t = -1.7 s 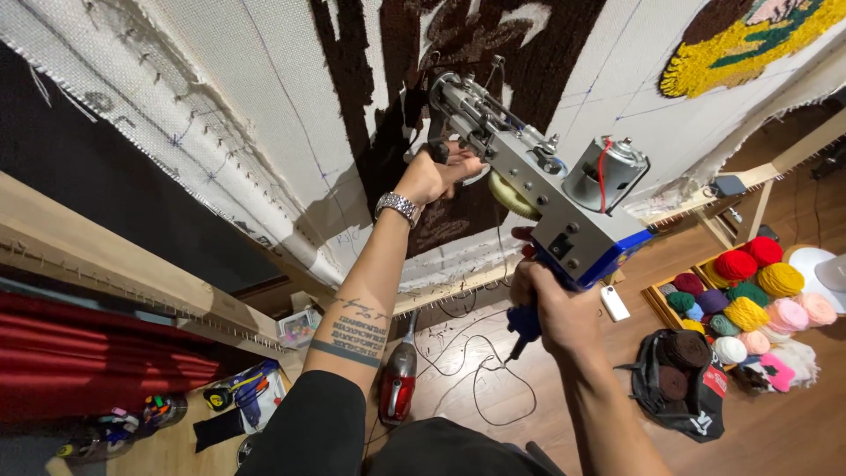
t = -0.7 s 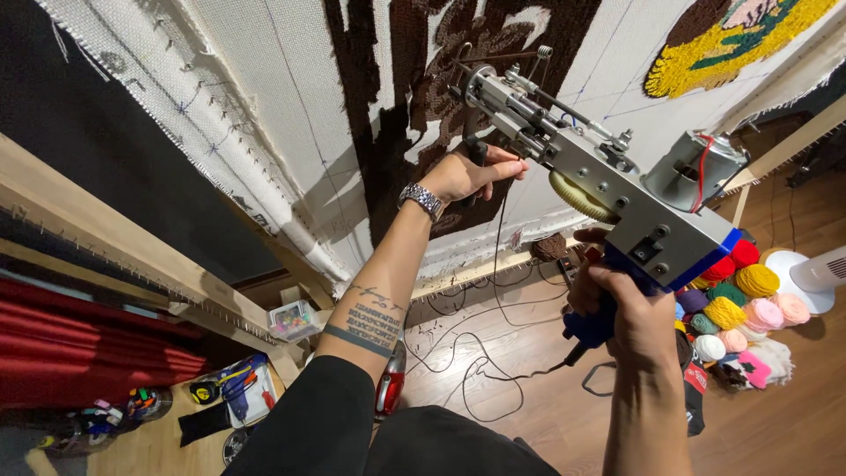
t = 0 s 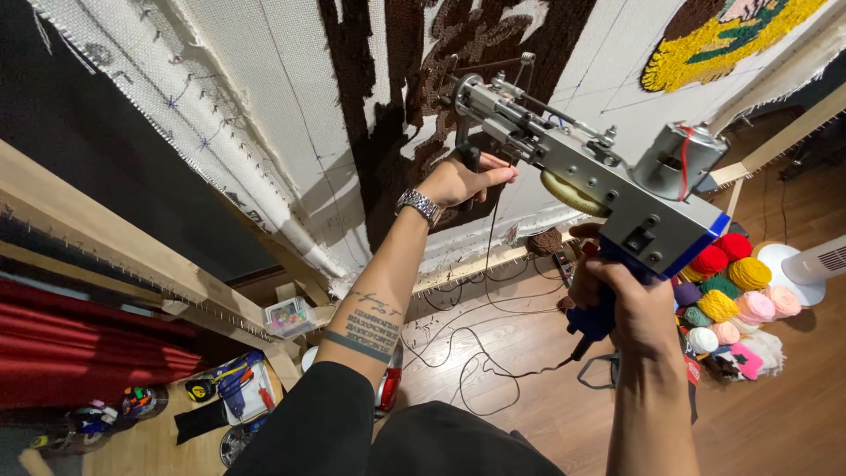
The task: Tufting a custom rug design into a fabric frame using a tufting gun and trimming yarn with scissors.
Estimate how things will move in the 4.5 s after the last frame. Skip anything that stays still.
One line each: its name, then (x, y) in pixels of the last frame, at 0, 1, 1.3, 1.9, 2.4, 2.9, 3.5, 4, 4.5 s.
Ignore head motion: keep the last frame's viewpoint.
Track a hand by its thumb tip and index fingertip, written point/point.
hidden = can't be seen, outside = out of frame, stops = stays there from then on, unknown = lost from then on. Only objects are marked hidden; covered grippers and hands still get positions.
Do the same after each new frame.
silver and blue tufting gun: (605, 185) (579, 183) (540, 185) (526, 187) (524, 186) (596, 191) (603, 189) (592, 184) (540, 183)
left hand: (514, 172)/(512, 179) (507, 169)/(505, 171) (481, 160)/(484, 161) (466, 150)/(460, 162) (461, 154)/(452, 161) (501, 162)/(506, 171) (506, 163)/(513, 168) (502, 165)/(508, 168) (482, 158)/(482, 155)
right hand: (593, 267)/(577, 237) (568, 255)/(564, 238) (528, 241)/(526, 224) (516, 244)/(515, 232) (513, 242)/(513, 233) (587, 264)/(585, 246) (589, 260)/(577, 236) (585, 258)/(573, 236) (533, 251)/(539, 238)

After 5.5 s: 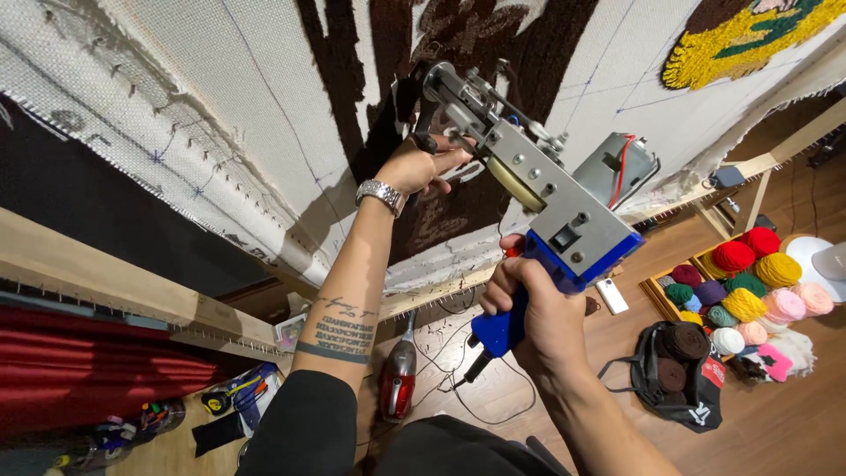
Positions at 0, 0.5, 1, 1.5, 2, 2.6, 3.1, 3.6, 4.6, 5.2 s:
silver and blue tufting gun: (549, 192) (575, 191) (630, 192) (651, 203) (670, 265) outside outside outside outside outside
left hand: (467, 155)/(465, 156) (488, 156)/(490, 166) (530, 158)/(543, 160) (533, 163)/(529, 178) (568, 214)/(573, 225) (703, 378)/(701, 383) outside outside outside outside
right hand: (512, 264)/(507, 246) (543, 268)/(528, 250) (616, 280)/(623, 302) (635, 289)/(617, 262) (708, 335)/(652, 318) outside outside outside outside outside

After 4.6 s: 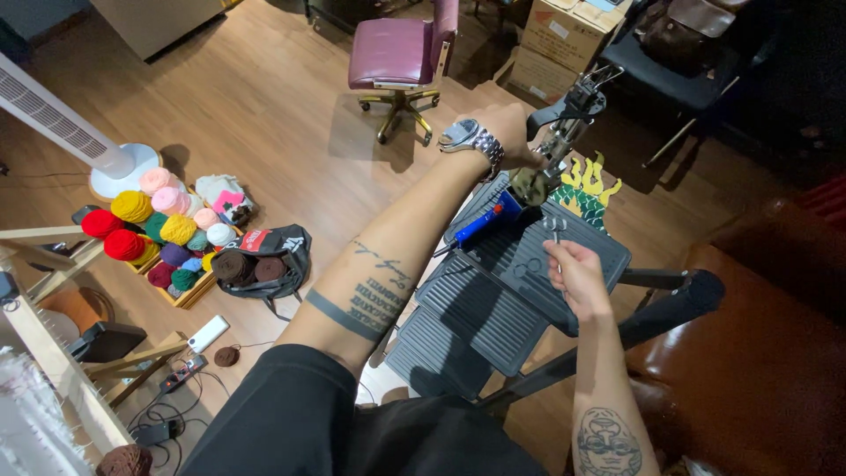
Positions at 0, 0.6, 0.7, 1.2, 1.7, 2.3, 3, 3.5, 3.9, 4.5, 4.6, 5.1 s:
silver and blue tufting gun: (539, 172) (519, 186) (519, 186) hidden hidden hidden hidden hidden hidden hidden hidden hidden
small metal scissors: (556, 238) (390, 251) (349, 250) outside outside hidden outside outside outside outside outside outside
left hand: (541, 167)/(517, 142) (309, 205)/(308, 203) (270, 248)/(269, 248) outside outside unknown
right hand: (549, 244)/(550, 254) (392, 235)/(385, 259) (351, 238)/(349, 263) (83, 461)/(95, 471) outside outside outside outside outside outside outside outside

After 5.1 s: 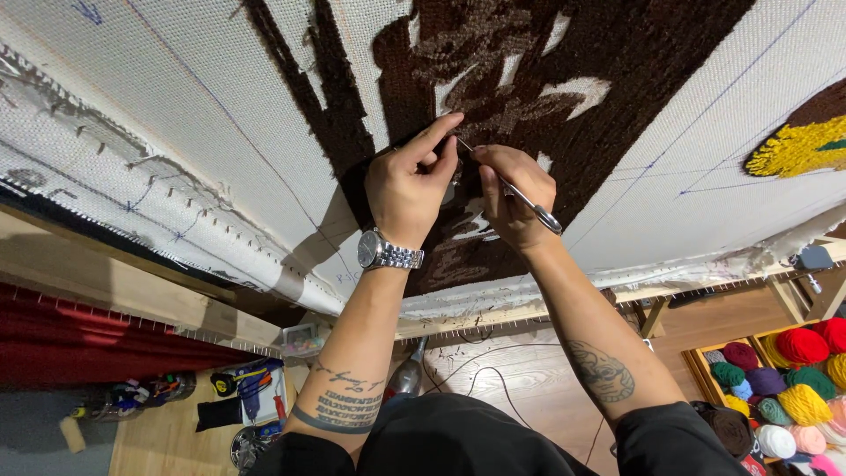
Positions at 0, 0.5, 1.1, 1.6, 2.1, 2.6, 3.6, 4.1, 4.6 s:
small metal scissors: (516, 192) (516, 190) (515, 192) (512, 192) (514, 194) (509, 194) (516, 197) (524, 208) (548, 206)
left hand: (452, 141)/(454, 107) (452, 145)/(453, 107) (453, 150)/(456, 104) (452, 151)/(455, 105) (453, 153)/(454, 106) (453, 156)/(455, 108) (452, 156)/(455, 107) (444, 191)/(448, 136) (405, 204)/(392, 192)
right hand: (484, 162)/(484, 156) (481, 160)/(483, 153) (485, 161)/(485, 155) (481, 161)/(480, 156) (482, 161)/(481, 156) (473, 159)/(476, 151) (482, 161)/(485, 156) (484, 178)/(482, 174) (518, 192)/(504, 196)

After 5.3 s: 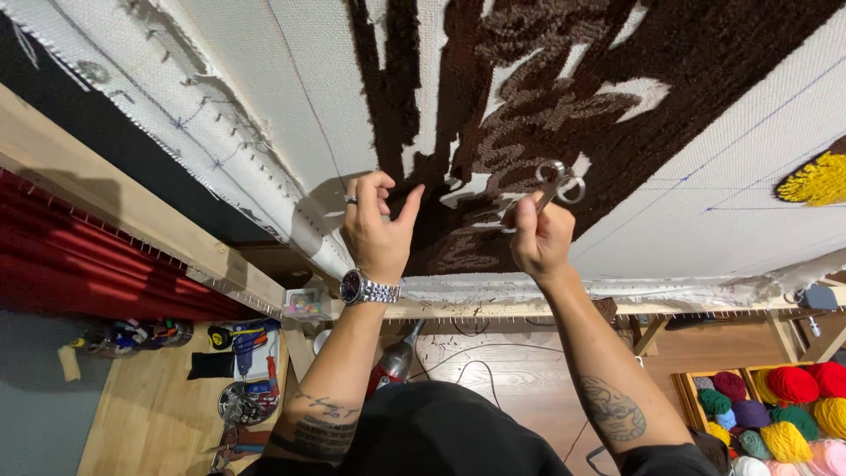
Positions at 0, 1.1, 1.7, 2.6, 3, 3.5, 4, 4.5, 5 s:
silver and blue tufting gun: hidden outside outside outside outside outside (712, 438) (703, 362) (717, 342)
small metal scissors: (547, 196) outside outside outside outside outside hidden hidden hidden
left hand: (419, 188)/(390, 184) (716, 450)/(741, 458) outside outside outside (702, 439)/(701, 450) (625, 342)/(614, 347) (608, 309)/(601, 318) (618, 315)/(617, 317)
right hand: (530, 198)/(517, 219) outside outside outside outside outside outside (735, 456)/(744, 458) (755, 427)/(758, 418)

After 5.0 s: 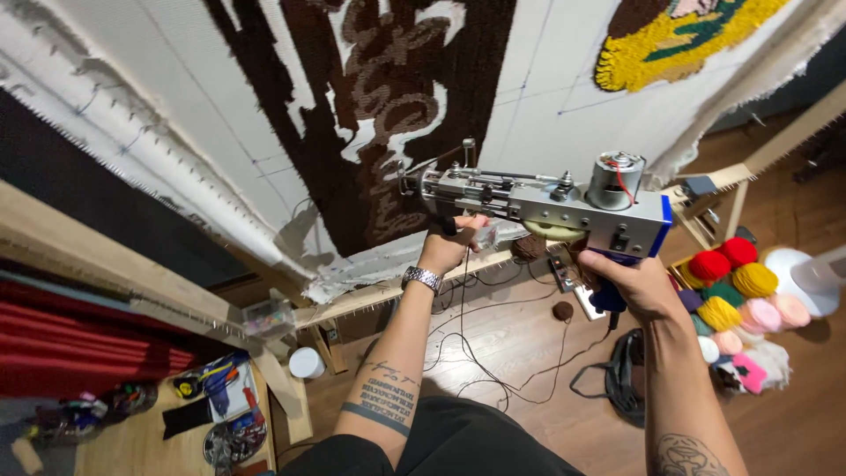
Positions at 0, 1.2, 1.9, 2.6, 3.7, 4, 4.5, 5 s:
silver and blue tufting gun: (562, 214) (567, 216) (547, 204) (519, 181) (508, 173) (502, 172) (467, 169) (466, 178)
left hand: (481, 218)/(489, 224) (478, 219)/(470, 207) (463, 212)/(461, 207) (447, 164)/(442, 183) (433, 163)/(435, 160) (434, 163)/(436, 166) (422, 151)/(425, 144) (410, 157)/(408, 163)
right hand: (587, 258)/(593, 254) (578, 267)/(561, 268) (556, 264)/(558, 266) (522, 243)/(529, 249) (501, 230)/(498, 222) (497, 231)/(495, 221) (464, 230)/(467, 214) (442, 234)/(444, 222)

